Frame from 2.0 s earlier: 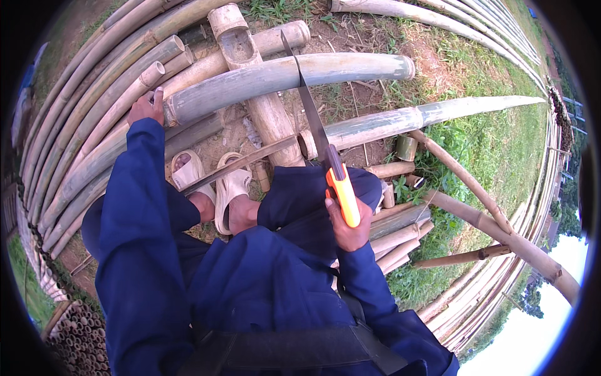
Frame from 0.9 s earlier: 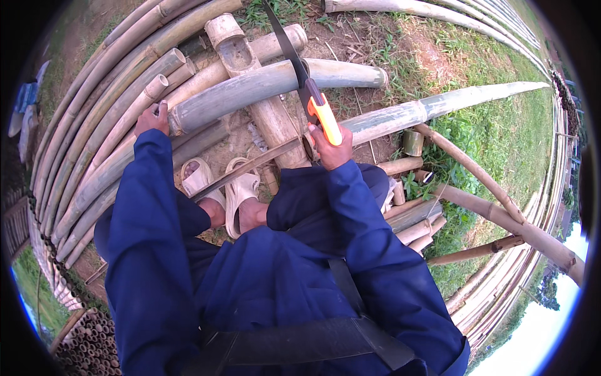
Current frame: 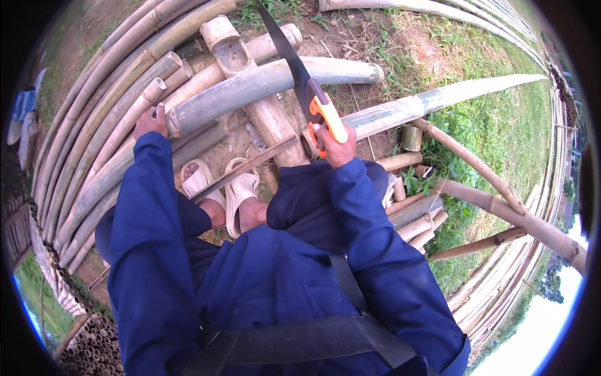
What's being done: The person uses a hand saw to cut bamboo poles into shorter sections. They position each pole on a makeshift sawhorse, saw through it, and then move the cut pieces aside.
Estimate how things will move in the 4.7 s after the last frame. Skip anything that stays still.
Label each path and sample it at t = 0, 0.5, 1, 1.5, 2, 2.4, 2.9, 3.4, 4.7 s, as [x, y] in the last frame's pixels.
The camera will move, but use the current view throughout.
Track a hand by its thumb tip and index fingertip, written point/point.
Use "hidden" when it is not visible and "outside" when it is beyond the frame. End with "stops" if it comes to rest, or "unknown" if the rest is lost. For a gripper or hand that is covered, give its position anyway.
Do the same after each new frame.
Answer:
hand saw with orange handle: [305, 86] [301, 102] [401, 105] [394, 95] stops
thick grey-green bamboo pole: [122, 162] [120, 163] [118, 168] [118, 168] [120, 164] [121, 161] [169, 106] [166, 100] [134, 150]
short grey-green bamboo section: hidden hidden [326, 86] [326, 86] [328, 86] [338, 80] [430, 202] [399, 260] hidden
left hand: [160, 103]/[153, 110] [159, 105]/[154, 112] [154, 106]/[152, 114] [156, 105]/[153, 112] [158, 108]/[155, 114] [160, 103]/[156, 111] [154, 88]/[147, 97] [150, 85]/[144, 95] [129, 214]/[130, 214]
right hand: [313, 131]/[316, 138] [315, 147]/[318, 155] [392, 147]/[393, 151] [362, 128]/[376, 118] [301, 88]/[331, 103] [324, 79]/[342, 88] [416, 199]/[450, 181] [377, 265]/[400, 272] [311, 63]/[320, 63]

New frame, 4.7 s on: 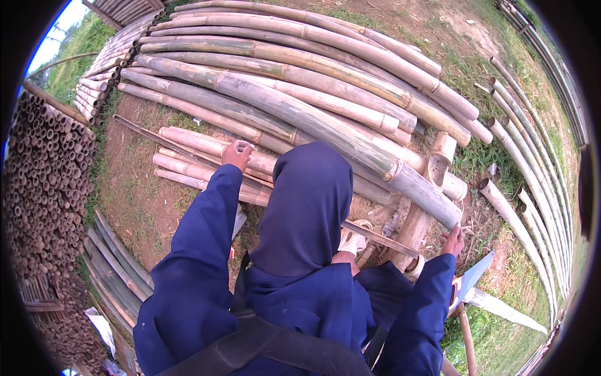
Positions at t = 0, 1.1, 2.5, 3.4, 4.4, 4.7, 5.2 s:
thick grey-green bamboo pole: [305, 118] [309, 74] [338, 90] [362, 99] stops
left hand: [252, 145]/[248, 144] [259, 123]/[252, 108] [351, 115]/[353, 88] [404, 225]/[419, 204] [403, 232]/[418, 211] stops
right hand: [458, 222]/[456, 224] [431, 115]/[431, 125] [423, 297]/[427, 296] [413, 286]/[420, 285] [416, 281]/[416, 284] stops

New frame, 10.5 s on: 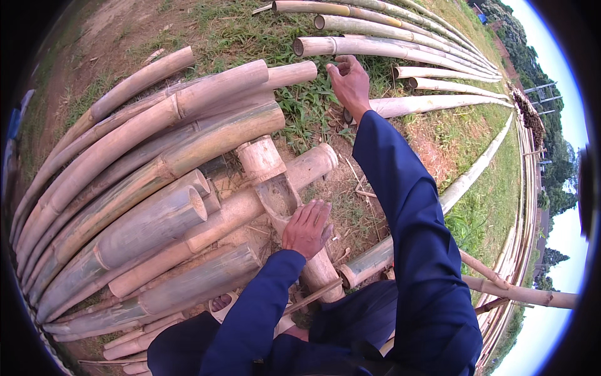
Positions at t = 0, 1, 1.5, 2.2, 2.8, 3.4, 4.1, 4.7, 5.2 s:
long pale bamboo pole: [404, 52] [456, 93] [458, 144] [427, 150] [425, 182] [376, 180] [378, 173] [369, 172] [374, 162]
left hand: [330, 225]/[328, 205] [318, 219]/[319, 202] [314, 218]/[314, 202] [314, 222]/[314, 206] [319, 217]/[318, 207] [249, 244]/[231, 227] [250, 248]/[240, 234] [222, 254]/[220, 252] [213, 249]/[209, 250]
right hand: [327, 66]/[336, 62] [383, 110]/[376, 93] [373, 198]/[377, 183] [395, 157]/[398, 161] [375, 202]/[384, 200] [330, 234]/[320, 225] [352, 274]/[350, 262] [350, 269]/[348, 257] [348, 270]/[347, 256]

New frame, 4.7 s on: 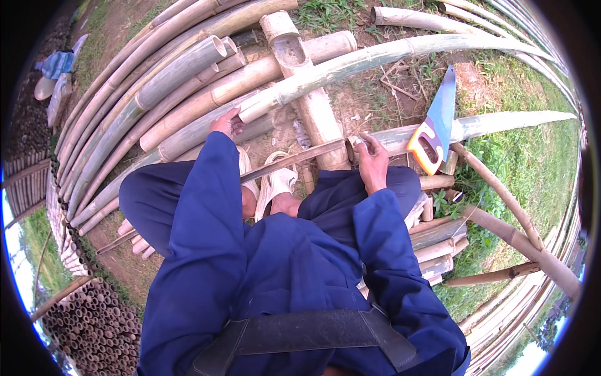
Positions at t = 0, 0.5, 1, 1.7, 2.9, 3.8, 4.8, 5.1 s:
long pale bamboo pole: [385, 54] [396, 50] [431, 44] [457, 25] [273, 65] [209, 102] [242, 92] [216, 111]
thin split bamboo measuring stick: [258, 173] [258, 173] [258, 173] [258, 173] [258, 173] [258, 173] [309, 156] [192, 204]
left hand: [239, 105]/[240, 108] [235, 106]/[232, 110] [359, 90]/[346, 58] [289, 82]/[281, 58] [232, 105]/[221, 76] [191, 137]/[182, 114] [245, 116]/[226, 84] [267, 102]/[257, 84]
right hand: [359, 143]/[361, 134] [357, 143]/[361, 133] [352, 143]/[358, 137] [357, 150]/[368, 145] [350, 174]/[355, 159] [383, 197]/[394, 181] [291, 162]/[288, 142] [300, 169]/[298, 153]

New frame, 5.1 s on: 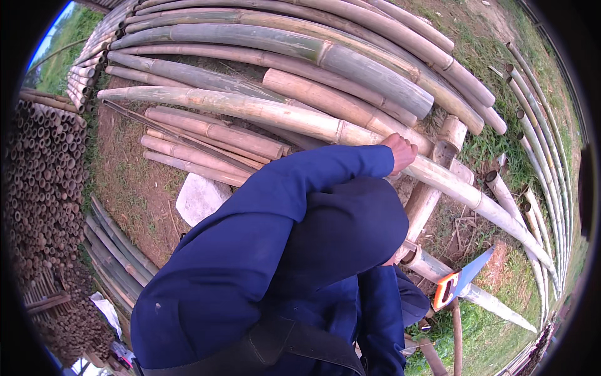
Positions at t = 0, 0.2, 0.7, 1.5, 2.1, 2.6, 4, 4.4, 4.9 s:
hand saw with orange handle: [462, 279] [462, 279] [462, 279] [462, 279] [462, 279] [462, 279] [462, 279] [473, 269] [466, 269]
long pale bamboo pole: [366, 139] [359, 137] [368, 112] [355, 115] [355, 115] [355, 115] [447, 155] stops
thin split bamboo measuring stick: [239, 164] [232, 168] [251, 169] [253, 123] [251, 99] [255, 93] [297, 92] [291, 90] [287, 87]
left hand: [394, 168]/[403, 149] [388, 165]/[395, 148] [325, 113]/[338, 92] [221, 110]/[216, 118] [194, 85]/[194, 84] [199, 79]/[197, 80] [348, 129]/[352, 96] [342, 126]/[349, 96] [338, 120]/[347, 91]
right hand: [368, 234]/[375, 221] [368, 232]/[375, 220] [371, 227]/[375, 221] [394, 179]/[408, 170] [365, 150]/[375, 135] [370, 146]/[381, 130] [368, 128]/[374, 111] [449, 271]/[462, 270] [436, 284]/[446, 278]

